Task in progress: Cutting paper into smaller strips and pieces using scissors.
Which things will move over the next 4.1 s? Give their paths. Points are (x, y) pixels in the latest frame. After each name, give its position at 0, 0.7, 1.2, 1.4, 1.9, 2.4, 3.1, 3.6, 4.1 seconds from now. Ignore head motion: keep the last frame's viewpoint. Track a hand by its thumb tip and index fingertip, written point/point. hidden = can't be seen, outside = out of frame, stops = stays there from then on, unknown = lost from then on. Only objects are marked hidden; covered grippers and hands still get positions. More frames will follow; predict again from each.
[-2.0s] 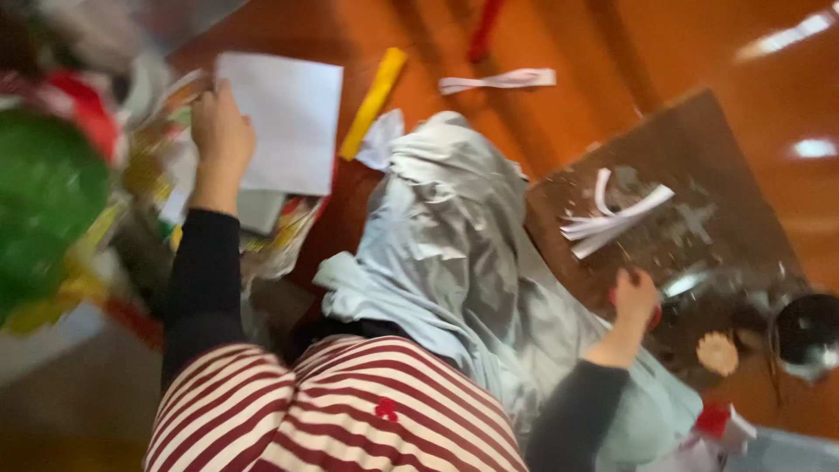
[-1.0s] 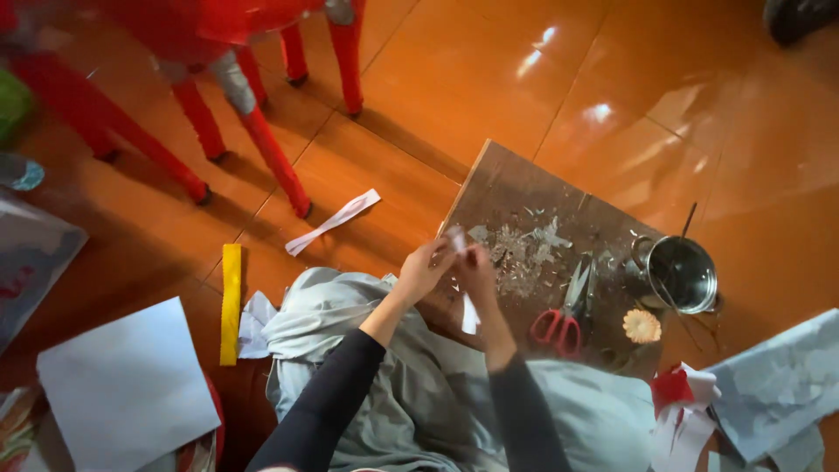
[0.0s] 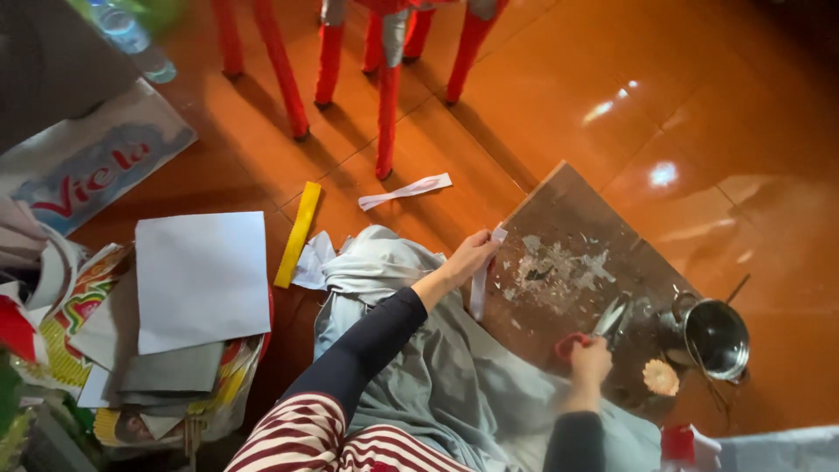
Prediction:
red-handled scissors: (594, 337) (563, 329) (564, 345) (562, 344) (560, 346) (560, 346) (560, 348) (581, 348) (591, 344)
bunch of white paper strips: (484, 266) (491, 268) (493, 292) (491, 293) (487, 294) (481, 296) (475, 296) (489, 295) (497, 311)
left hand: (499, 241)/(498, 249) (511, 250)/(512, 247) (518, 262)/(532, 261) (515, 263)/(528, 263) (514, 266)/(527, 266) (511, 260)/(528, 264) (514, 256)/(522, 267) (519, 285)/(524, 272) (530, 304)/(508, 312)
right hand: (576, 339)/(590, 340) (548, 335)/(550, 330) (537, 374)/(513, 344) (531, 372)/(510, 344) (528, 371)/(508, 345) (526, 367)/(506, 346) (528, 370)/(505, 347) (556, 370)/(518, 352) (567, 364)/(522, 341)

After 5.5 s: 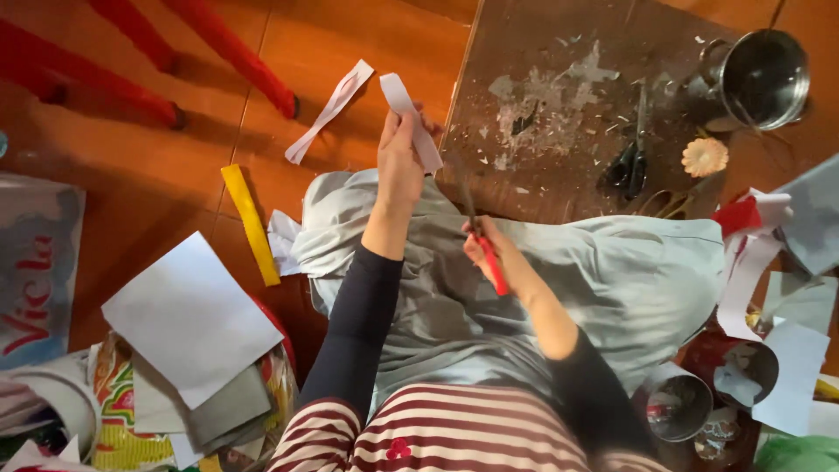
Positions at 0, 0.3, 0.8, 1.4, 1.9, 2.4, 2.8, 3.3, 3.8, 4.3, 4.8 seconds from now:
red-handled scissors: (476, 228) (455, 221) (456, 221) (454, 229) (453, 230) (451, 234) (452, 229) (464, 215) (465, 212) (468, 208) (504, 142)
bunch of white paper strips: (412, 122) (402, 118) (407, 124) (404, 132) (412, 154) (417, 172) (428, 174) (450, 185) (454, 190) (460, 185) (485, 79)
left hand: (408, 113)/(418, 106) (400, 118)/(414, 114) (398, 114)/(413, 114) (388, 111)/(406, 111) (394, 115)/(411, 119) (381, 111)/(401, 117) (400, 118)/(419, 125) (437, 134)/(438, 138) (442, 136)/(446, 142) (456, 144)/(455, 146) (453, 141)/(460, 157)
right hand: (478, 226)/(465, 232) (443, 240)/(451, 227) (445, 232)/(455, 231) (443, 244)/(452, 238) (439, 247)/(452, 237) (441, 247)/(456, 238) (437, 235)/(450, 235) (448, 224)/(456, 218) (448, 215)/(458, 219) (451, 208)/(464, 217) (488, 148)/(484, 149)

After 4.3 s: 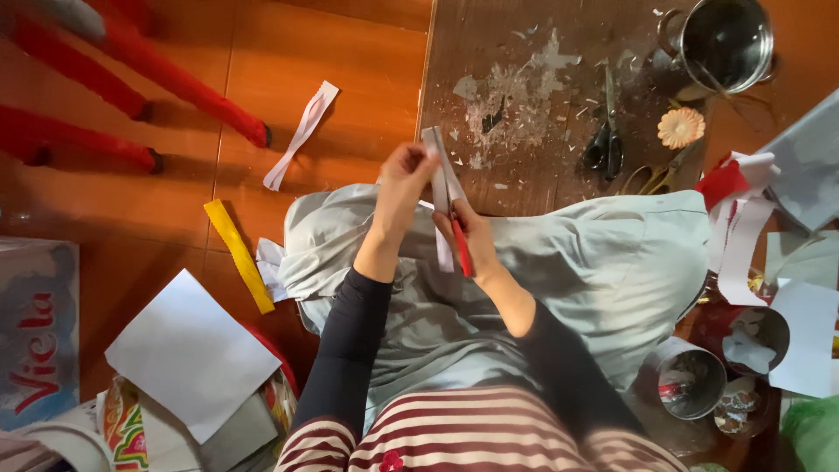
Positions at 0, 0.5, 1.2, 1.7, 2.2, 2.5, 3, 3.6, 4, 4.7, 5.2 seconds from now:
red-handled scissors: (452, 214) (478, 147) (428, 221) (436, 229) (439, 225) (439, 229) (440, 234) (449, 249) (446, 231) (451, 237) (450, 225)
bunch of white paper strips: (442, 193) (453, 89) (382, 128) (376, 127) (398, 149) (393, 151) (401, 169) (411, 175) (433, 198) (439, 214) (446, 206)
left hand: (433, 154)/(433, 155) (430, 151)/(438, 166) (367, 128)/(380, 135) (354, 120)/(372, 127) (369, 124)/(394, 134) (362, 124)/(389, 133) (359, 122)/(384, 135) (380, 130)/(381, 134) (413, 151)/(415, 154) (421, 153)/(423, 153) (425, 156)/(427, 160)
right hand: (436, 216)/(450, 223) (463, 154)/(460, 155) (421, 242)/(429, 228) (426, 243)/(442, 238) (430, 236)/(443, 235) (426, 242)/(437, 225) (429, 247)/(437, 231) (436, 237)/(438, 230) (432, 228)/(429, 218) (435, 217)/(434, 213) (433, 221)/(439, 211)

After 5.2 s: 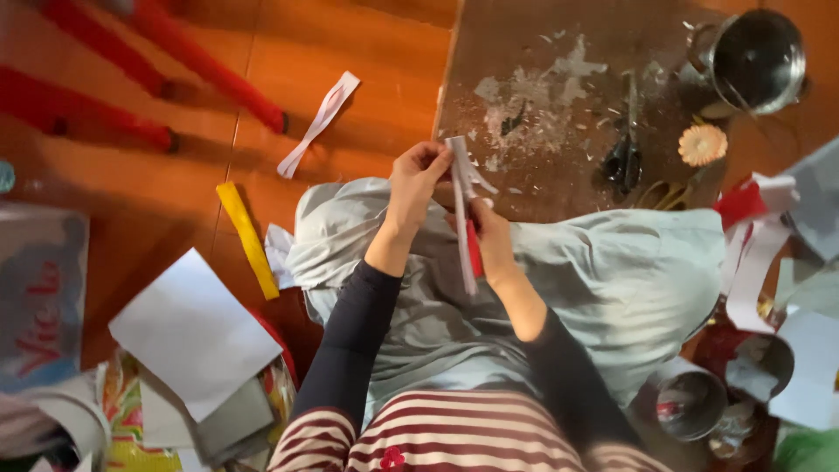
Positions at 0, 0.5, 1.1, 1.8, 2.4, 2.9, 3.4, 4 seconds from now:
red-handled scissors: (469, 223) (568, 189) (499, 117) (502, 195) (683, 256) (627, 277) (605, 255) (755, 283)
bunch of white paper strips: (464, 203) (442, 141) (500, 103) (335, 151) (278, 112) (354, 145) (376, 129) (376, 129)
left hand: (447, 151)/(449, 156) (457, 149)/(457, 138) (396, 160)/(406, 137) (314, 189)/(308, 176) (333, 144)/(329, 152) (583, 374)/(599, 395) (560, 351)/(567, 404) (561, 369)/(549, 376)
right hand: (452, 217)/(458, 208) (551, 193)/(562, 181) (498, 120)/(508, 91) (498, 206)/(502, 197) (639, 258)/(667, 255) (593, 273)/(608, 278) (572, 266)/(591, 267) (625, 236)/(635, 227)

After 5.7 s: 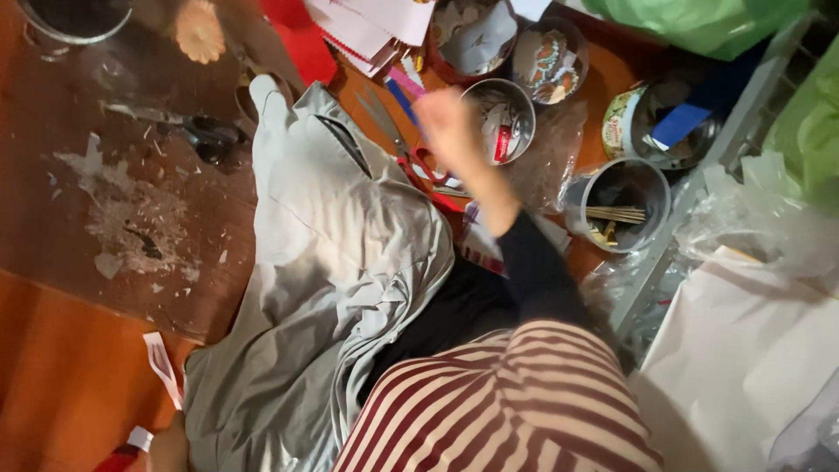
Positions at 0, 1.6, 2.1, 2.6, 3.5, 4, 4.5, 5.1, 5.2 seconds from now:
right hand: (421, 108)/(421, 104) (245, 150)/(224, 147) (227, 228)/(221, 227) (205, 247)/(210, 234) (253, 147)/(261, 122) unknown

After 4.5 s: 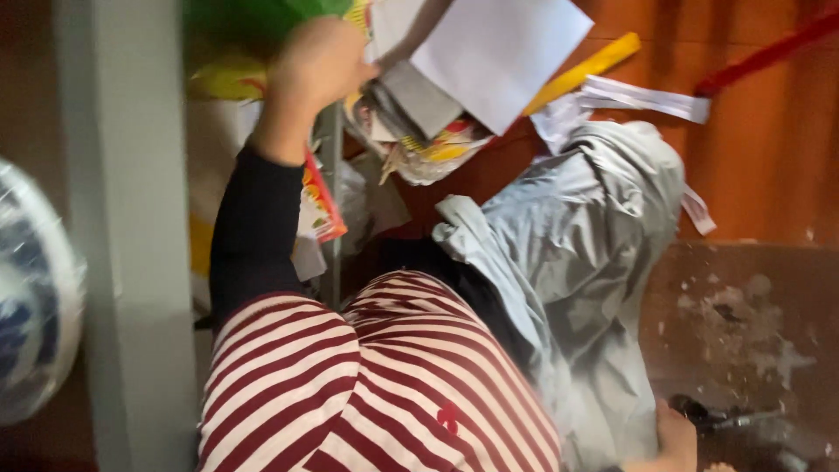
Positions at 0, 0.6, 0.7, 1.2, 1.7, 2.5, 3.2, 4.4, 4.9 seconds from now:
white paper sheets: (501, 52) (505, 61) (513, 59) (824, 290) (764, 402) (804, 399) (822, 424) outside (815, 412)
left hand: (376, 73)/(357, 66) (455, 46)/(445, 7) (464, 37)/(468, 19) (804, 231)/outside (749, 337)/(777, 333) (760, 336)/(783, 325) (736, 357)/(744, 357) (756, 335)/(766, 333) (715, 334)/(733, 330)
right hand: (659, 441)/(659, 445) (653, 414)/(654, 423) (652, 415)/(653, 424) (689, 396)/(672, 374) (738, 437)/(761, 432) (717, 410)/(745, 409) (732, 426)/(760, 431) (684, 447)/(714, 464) (770, 436)/(761, 423)

